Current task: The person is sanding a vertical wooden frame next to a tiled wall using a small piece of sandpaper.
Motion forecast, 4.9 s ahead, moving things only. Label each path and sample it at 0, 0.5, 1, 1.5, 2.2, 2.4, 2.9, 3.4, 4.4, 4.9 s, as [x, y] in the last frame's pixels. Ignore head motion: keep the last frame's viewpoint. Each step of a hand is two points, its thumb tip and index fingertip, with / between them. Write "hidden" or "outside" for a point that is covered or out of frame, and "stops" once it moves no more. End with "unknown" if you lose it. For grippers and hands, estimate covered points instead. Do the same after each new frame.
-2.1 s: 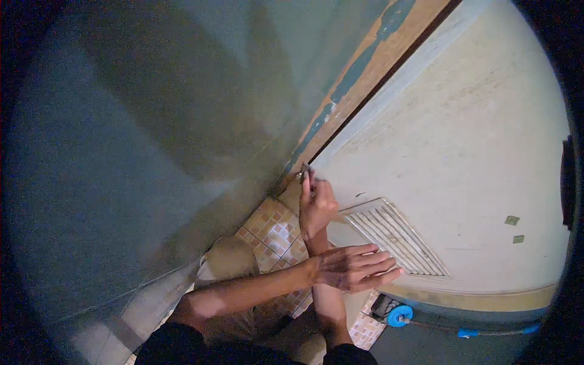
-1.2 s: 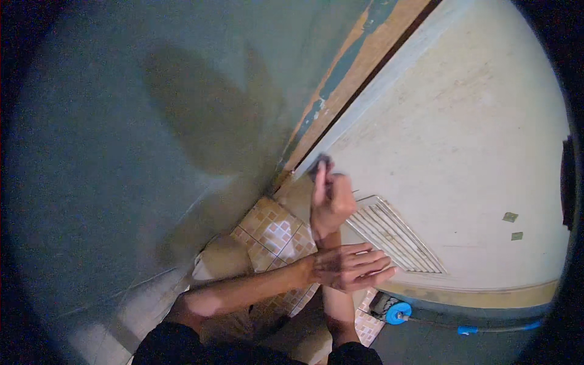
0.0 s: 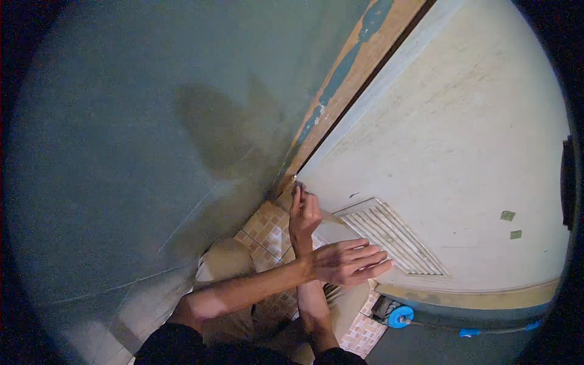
small reddish-brown sandpaper piece: [299, 186] [297, 187] [291, 189] [295, 185] [295, 188] [300, 185] [302, 183] [301, 179] [299, 178] [305, 174]
left hand: [373, 272]/[391, 261] [370, 272]/[388, 263] [369, 273]/[388, 263] [369, 274]/[390, 262] [370, 276]/[391, 263] [370, 275]/[391, 264] [362, 276]/[383, 259] stops
right hand: [301, 189]/[304, 197] [294, 192]/[297, 197] [294, 191]/[297, 195] [293, 189]/[295, 192] [295, 190]/[296, 195] [298, 190]/[300, 196] [297, 189]/[300, 194] [295, 185]/[298, 188] [296, 182]/[298, 187] [302, 177]/[304, 185]

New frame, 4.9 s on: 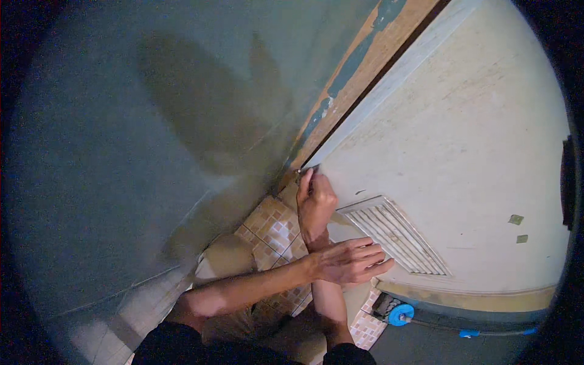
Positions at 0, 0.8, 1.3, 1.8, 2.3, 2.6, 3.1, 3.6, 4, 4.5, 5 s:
small reddish-brown sandpaper piece: [313, 170] [303, 178] [303, 174] [307, 172] [306, 168] [303, 177] [299, 200] [305, 234] [310, 205] [295, 187] [310, 171]
left hand: [369, 276]/[390, 259] [372, 272]/[393, 259] [370, 273]/[392, 256] [373, 273]/[393, 257] [372, 272]/[392, 257] [376, 273]/[394, 257] [368, 268]/[389, 250] [342, 206]/[336, 202] [312, 220]/[305, 214] [288, 186]/[286, 183] [307, 173]/[305, 167]
right hand: [310, 173]/[311, 182] [301, 181]/[303, 180] [302, 176]/[307, 172] [305, 177]/[309, 172] [305, 175]/[308, 169] [304, 183]/[307, 178] [298, 201]/[302, 200] [300, 226]/[301, 222] [308, 222]/[312, 220] [294, 233]/[298, 224] [299, 233]/[303, 220]

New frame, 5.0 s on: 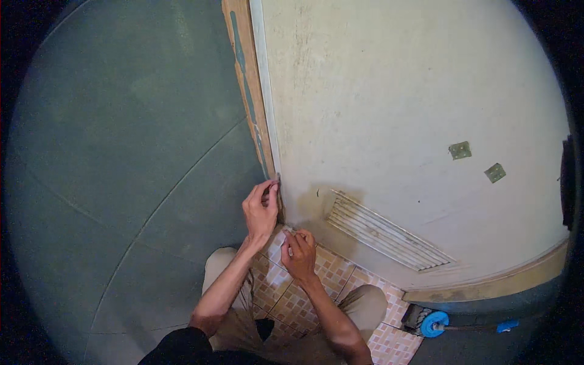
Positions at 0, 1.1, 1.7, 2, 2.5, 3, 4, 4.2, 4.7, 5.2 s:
small reddish-brown sandpaper piece: [277, 185] [280, 191] [281, 193] [279, 195] [280, 202] [282, 199] [282, 201] [285, 199] stops
left hand: [274, 187]/[273, 183] [277, 192]/[275, 190] [275, 189]/[274, 190] [271, 192]/[270, 194] [278, 196]/[274, 199] [278, 193]/[276, 198] stops
right hand: [288, 243]/[286, 230] [288, 240]/[287, 230] [289, 239]/[288, 229] [288, 238]/[287, 231] [287, 239]/[286, 234] [289, 238]/[288, 232] [289, 239]/[288, 232] [289, 241]/[288, 232] [286, 264]/[292, 260] [285, 265]/[291, 261]

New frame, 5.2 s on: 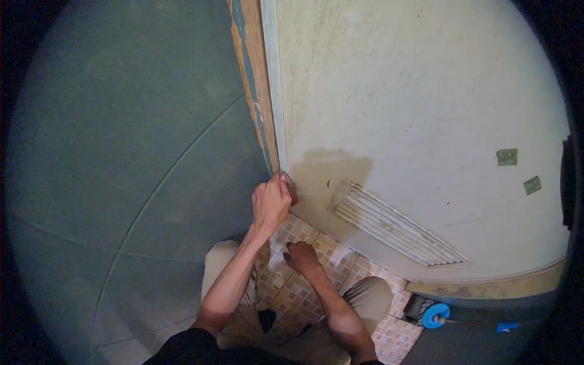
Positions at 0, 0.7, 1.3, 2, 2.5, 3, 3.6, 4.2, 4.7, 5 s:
left hand: [282, 177]/[280, 183] [284, 176]/[284, 186] [285, 179]/[283, 186] [288, 182]/[284, 186] [289, 185]/[283, 187] stops

